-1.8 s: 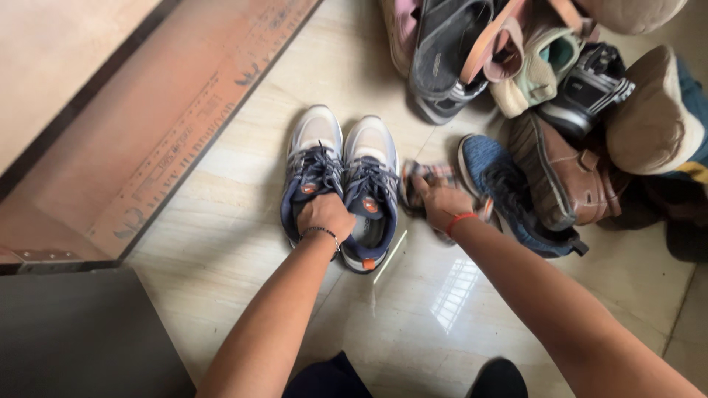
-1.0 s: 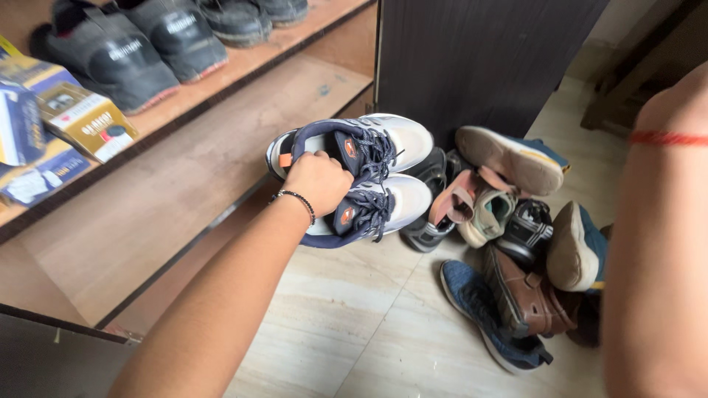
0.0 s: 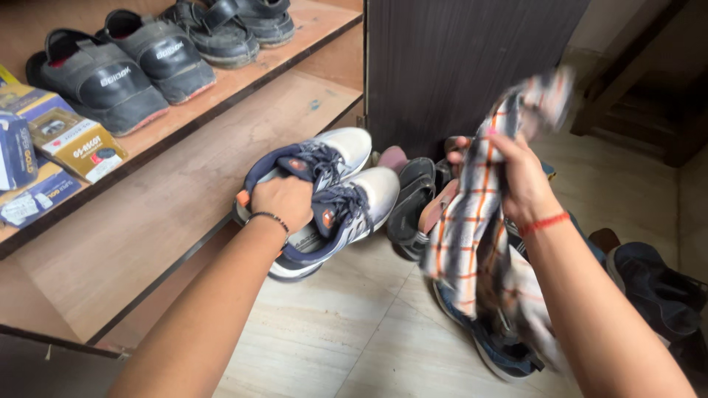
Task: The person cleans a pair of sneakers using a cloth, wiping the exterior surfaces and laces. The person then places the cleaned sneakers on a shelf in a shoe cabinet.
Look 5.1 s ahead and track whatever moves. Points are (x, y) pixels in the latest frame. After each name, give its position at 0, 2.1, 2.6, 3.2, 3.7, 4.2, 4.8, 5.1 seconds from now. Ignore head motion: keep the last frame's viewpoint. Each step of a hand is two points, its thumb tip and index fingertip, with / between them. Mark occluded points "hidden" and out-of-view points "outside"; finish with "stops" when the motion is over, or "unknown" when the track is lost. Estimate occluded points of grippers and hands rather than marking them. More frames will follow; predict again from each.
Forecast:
navy and white sneaker: (306, 166) (296, 138) (249, 171) (253, 211) (274, 178) (216, 179) (214, 203) (208, 190)
navy and white sneaker: (337, 219) (332, 197) (312, 195) (319, 214) (330, 208) (272, 164) (269, 178) (260, 172)
plaid cloth: (487, 205) (407, 145) (540, 81) (416, 234) (399, 279) stops
left hand: (298, 203)/(300, 202) (302, 168)/(299, 167) (268, 191)/(261, 188) (278, 212)/(272, 211) (294, 199)/(289, 200) (244, 182)/(243, 186) (259, 223)/(239, 204) (236, 233)/(236, 215)
right hand: (494, 132)/(488, 131) (455, 172)/(462, 172) (624, 70)/(624, 60) (411, 223)/(421, 221) (345, 208)/(355, 173) (281, 238)/(277, 181) (284, 210)/(285, 181) (268, 221)/(270, 182)

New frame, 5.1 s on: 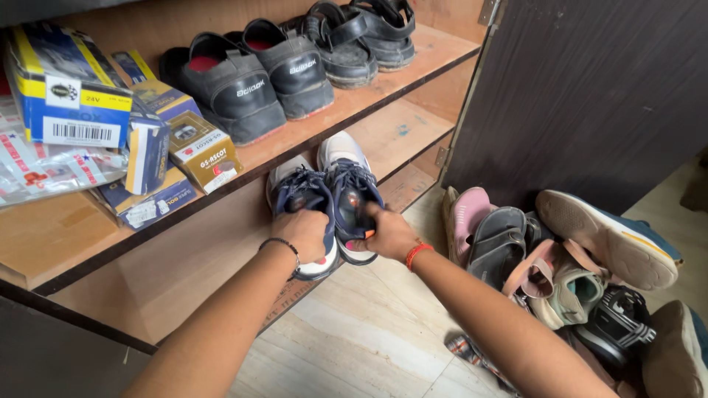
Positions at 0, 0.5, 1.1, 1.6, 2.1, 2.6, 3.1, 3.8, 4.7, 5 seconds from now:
navy and white sneaker: (301, 205) (364, 197) (456, 135) (480, 49) (452, 52) (449, 43) (460, 34) (481, 70) (402, 140) (372, 149)
navy and white sneaker: (352, 193) (418, 188) (520, 130) (557, 55) (525, 46) (532, 48) (556, 52) (552, 116) (457, 149) (417, 147)
left hand: (320, 253)/(322, 233) (374, 228)/(383, 193) (467, 176)/(476, 139) (481, 91)/(491, 89) (465, 80)/(468, 66) (491, 77)/(489, 48) (476, 97)/(494, 85) (492, 112)/(503, 104) (413, 177)/(420, 166) (378, 172)/(382, 165)
right hand: (351, 245)/(359, 205) (429, 215)/(442, 202) (534, 166)/(564, 158) (563, 110)/(584, 97) (542, 88)/(565, 83) (551, 83)/(572, 73) (594, 78)/(599, 70) (568, 142)/(586, 133) (474, 174)/(492, 166) (430, 164)/(433, 152)

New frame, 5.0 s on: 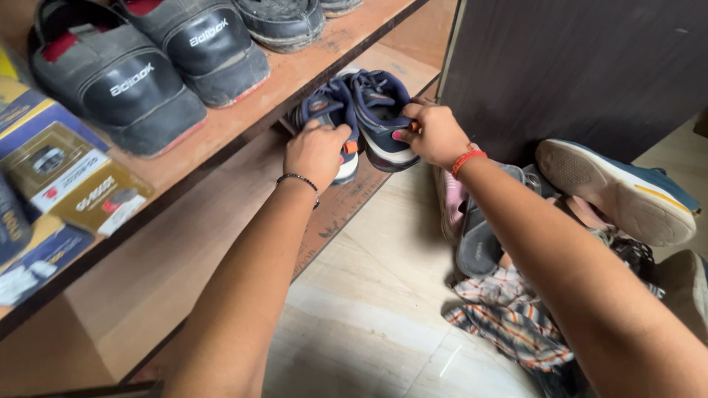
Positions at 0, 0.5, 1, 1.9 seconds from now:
left hand: (336, 151)/(340, 142) (335, 161)/(341, 117) (294, 103)/(301, 57) (291, 97)/(295, 68)
right hand: (398, 137)/(402, 120) (396, 131)/(423, 91) (335, 193)/(359, 120) (323, 160)/(345, 122)

